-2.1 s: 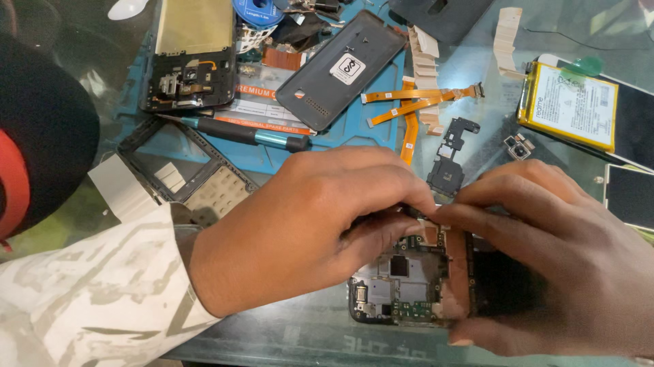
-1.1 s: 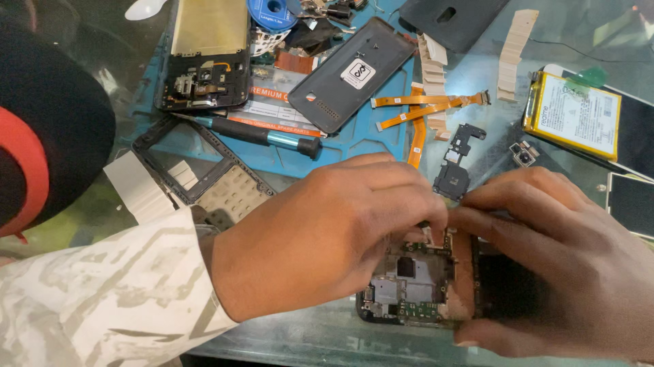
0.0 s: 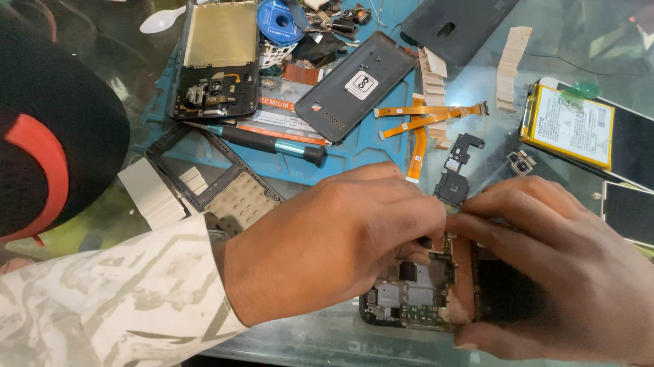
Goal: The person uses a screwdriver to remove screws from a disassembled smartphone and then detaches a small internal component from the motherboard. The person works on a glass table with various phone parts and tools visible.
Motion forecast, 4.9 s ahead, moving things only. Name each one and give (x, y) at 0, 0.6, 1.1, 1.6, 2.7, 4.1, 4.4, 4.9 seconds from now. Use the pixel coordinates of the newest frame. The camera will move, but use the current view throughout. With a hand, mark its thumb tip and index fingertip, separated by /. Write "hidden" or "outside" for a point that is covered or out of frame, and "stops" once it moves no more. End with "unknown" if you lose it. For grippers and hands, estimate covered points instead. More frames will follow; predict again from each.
small black hand tool: hidden hidden (420, 195) (417, 208) (418, 202) (414, 216) (418, 221) (415, 214)
left hand: (417, 259)/(431, 231) (412, 256)/(435, 233) (433, 219)/(430, 185) (427, 232)/(427, 203) (420, 223)/(423, 195) (413, 239)/(421, 219) (415, 239)/(430, 222) (401, 222)/(434, 206)
right hand: (470, 337)/(455, 218) (473, 336)/(459, 220) (473, 339)/(451, 217) stops

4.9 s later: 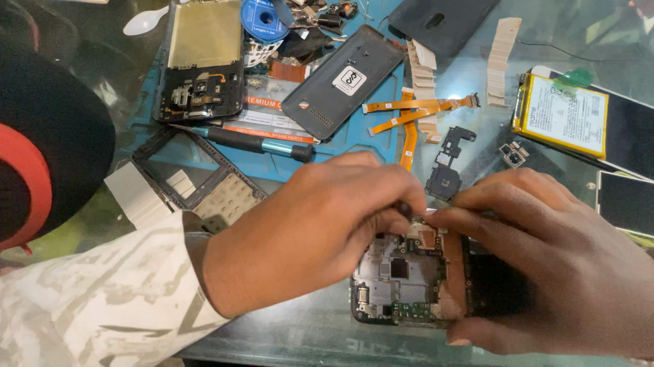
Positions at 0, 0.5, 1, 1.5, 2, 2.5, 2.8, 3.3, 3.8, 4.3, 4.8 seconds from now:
opened smartphone with exposed motherboard: (464, 270) (465, 273) (463, 271) (462, 271) (466, 272) (461, 270) (461, 267) (474, 266) (471, 269) (466, 275) (472, 283)
left hand: (389, 219)/(421, 201) (375, 223)/(403, 213) (386, 235)/(405, 221) (395, 229)/(418, 212) (393, 237)/(406, 219) (374, 222)/(410, 211) (402, 222)/(417, 205) (401, 215)/(413, 186) (411, 215)/(420, 185) (408, 225)/(413, 200) (406, 232)/(414, 207)
right hand: (462, 338)/(437, 212) (462, 340)/(438, 212) (460, 341)/(443, 211) (464, 343)/(441, 213) (459, 342)/(434, 211) (457, 332)/(433, 211) (456, 324)/(434, 207) (464, 333)/(439, 209) (476, 350)/(448, 208) (484, 328)/(452, 220) (492, 303)/(454, 222)

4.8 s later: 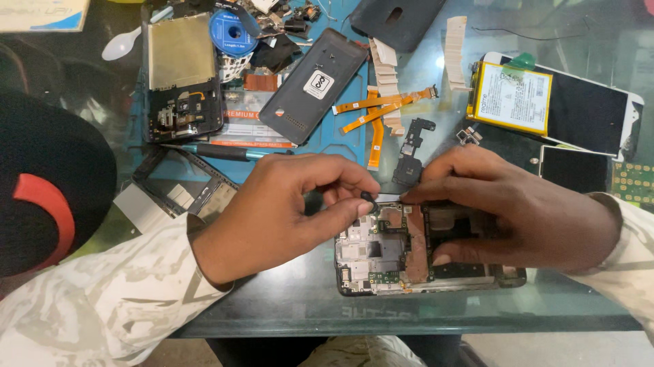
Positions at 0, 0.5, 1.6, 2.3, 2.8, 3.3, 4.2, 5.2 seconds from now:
small black hand tool: (366, 198) (364, 197) (366, 201) (362, 193) (357, 190) (371, 191) hidden (341, 201)
left hand: (364, 210)/(370, 190) (363, 208)/(369, 187) (365, 213)/(369, 192) (371, 206)/(361, 191) (363, 203)/(361, 187) (367, 205)/(380, 183) (391, 266)/(408, 241) (354, 214)/(351, 197)
right hand: (446, 262)/(412, 199) (445, 266)/(412, 202) (446, 267)/(411, 205) (446, 270)/(410, 206) (446, 268)/(412, 205) (449, 273)/(412, 201) (422, 254)/(428, 233) (430, 306)/(410, 201)

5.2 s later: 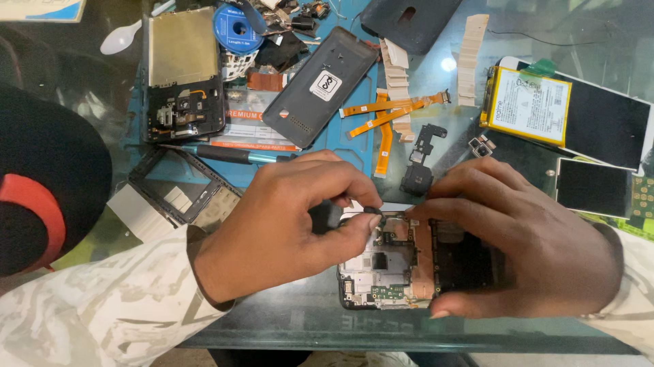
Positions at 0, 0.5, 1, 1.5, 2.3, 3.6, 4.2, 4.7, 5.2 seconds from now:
small black hand tool: (353, 211) (352, 211) (352, 212) (351, 214) (352, 217) (354, 224) stops
left hand: (366, 225)/(363, 206) (366, 224)/(363, 205) (368, 226)/(364, 206) (369, 228)/(363, 209) (370, 231)/(367, 212) (370, 238)/(367, 219) (371, 240)/(368, 220) (369, 234)/(363, 217) (374, 235)/(368, 218)
right hand: (441, 320)/(423, 211) (443, 321)/(424, 209) (442, 318)/(426, 209) (444, 316)/(422, 210) (441, 326)/(419, 213) (441, 329)/(421, 225) stops

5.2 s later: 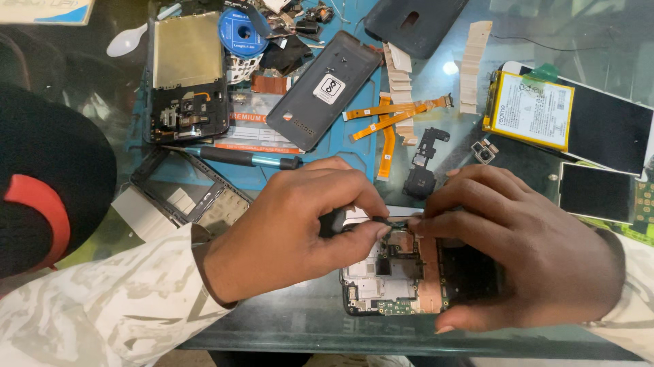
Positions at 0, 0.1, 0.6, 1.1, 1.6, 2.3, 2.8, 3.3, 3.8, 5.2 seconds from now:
small black hand tool: (357, 221) (357, 221) (358, 226) (360, 227) (356, 224) (363, 227) (355, 219) (360, 224) (358, 225) (371, 237)
left hand: (377, 233)/(371, 216) (375, 233)/(369, 216) (379, 239)/(374, 219) (381, 242)/(376, 222) (374, 238)/(368, 221) (381, 239)/(379, 222) (372, 230)/(369, 211) (380, 236)/(375, 216) (381, 239)/(372, 222) (380, 253)/(381, 228)

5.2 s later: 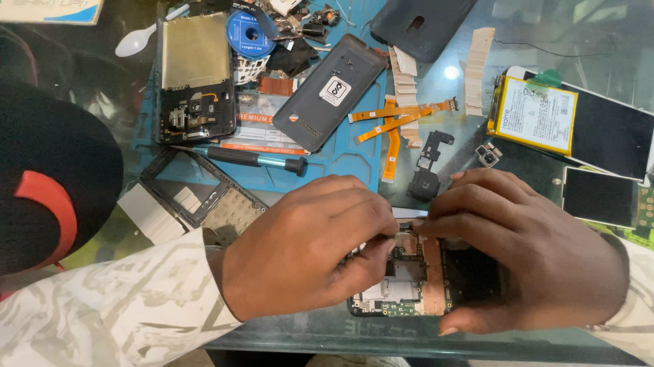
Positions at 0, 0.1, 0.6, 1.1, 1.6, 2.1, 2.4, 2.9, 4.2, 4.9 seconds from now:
small black hand tool: (376, 238) (376, 238) (377, 229) (387, 216) (379, 208) (379, 215) (377, 214) (380, 222) hidden (384, 236)
left hand: (385, 253)/(386, 228) (388, 255)/(387, 232) (383, 242)/(390, 220) (392, 233)/(391, 204) (382, 219)/(385, 198) (375, 225)/(396, 205) (363, 220)/(391, 205) (361, 226)/(397, 215) (384, 251)/(400, 229) (389, 256)/(392, 229)

